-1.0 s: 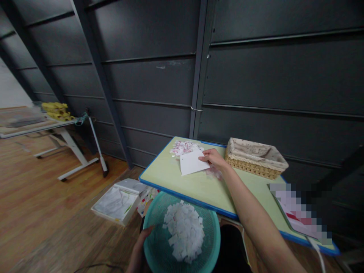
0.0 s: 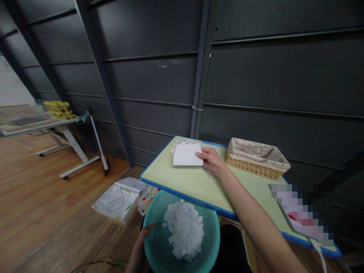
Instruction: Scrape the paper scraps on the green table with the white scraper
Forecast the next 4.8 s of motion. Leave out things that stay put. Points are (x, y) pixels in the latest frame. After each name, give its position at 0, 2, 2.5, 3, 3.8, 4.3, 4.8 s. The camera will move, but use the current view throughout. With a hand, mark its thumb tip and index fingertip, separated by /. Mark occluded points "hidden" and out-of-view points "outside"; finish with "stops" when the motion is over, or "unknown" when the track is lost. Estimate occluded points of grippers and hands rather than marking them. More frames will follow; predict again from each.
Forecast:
white plastic scraper: (187, 155) (193, 149) (193, 152) stops
right hand: (195, 155)/(194, 153) (202, 150)/(200, 147) stops

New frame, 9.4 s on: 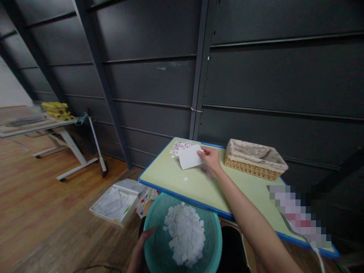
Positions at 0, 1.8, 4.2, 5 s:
white plastic scraper: (191, 157) (195, 154) (193, 166) (193, 168)
right hand: (198, 152)/(197, 148) (203, 150)/(202, 147) (202, 159)/(201, 156) (201, 162)/(198, 159)

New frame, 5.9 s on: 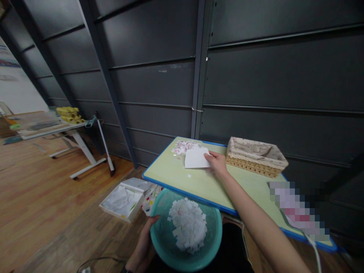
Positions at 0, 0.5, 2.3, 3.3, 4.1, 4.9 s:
white plastic scraper: (197, 158) (199, 163) (195, 165) (193, 171) (202, 152) (187, 178)
right hand: (204, 154)/(205, 152) (207, 157)/(206, 154) (202, 159)/(200, 156) (199, 164)/(197, 163) (211, 150)/(212, 147) (194, 169)/(191, 166)

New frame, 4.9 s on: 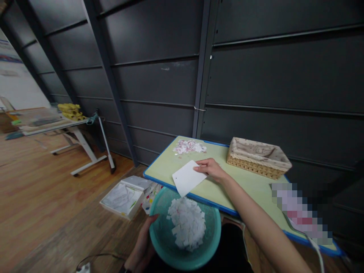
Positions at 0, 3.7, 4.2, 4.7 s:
white plastic scraper: (188, 177) (201, 147) (204, 149) (200, 151)
right hand: (195, 168)/(192, 166) (207, 144)/(206, 143) (210, 145)/(209, 142) (207, 146)/(205, 144)

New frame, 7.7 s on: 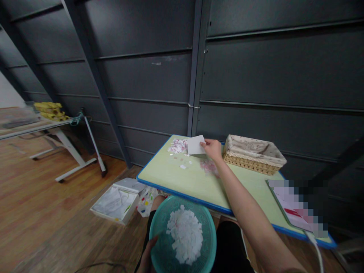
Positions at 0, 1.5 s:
white plastic scraper: (196, 146) (204, 151)
right hand: (201, 143)/(201, 140) (210, 146)/(209, 145)

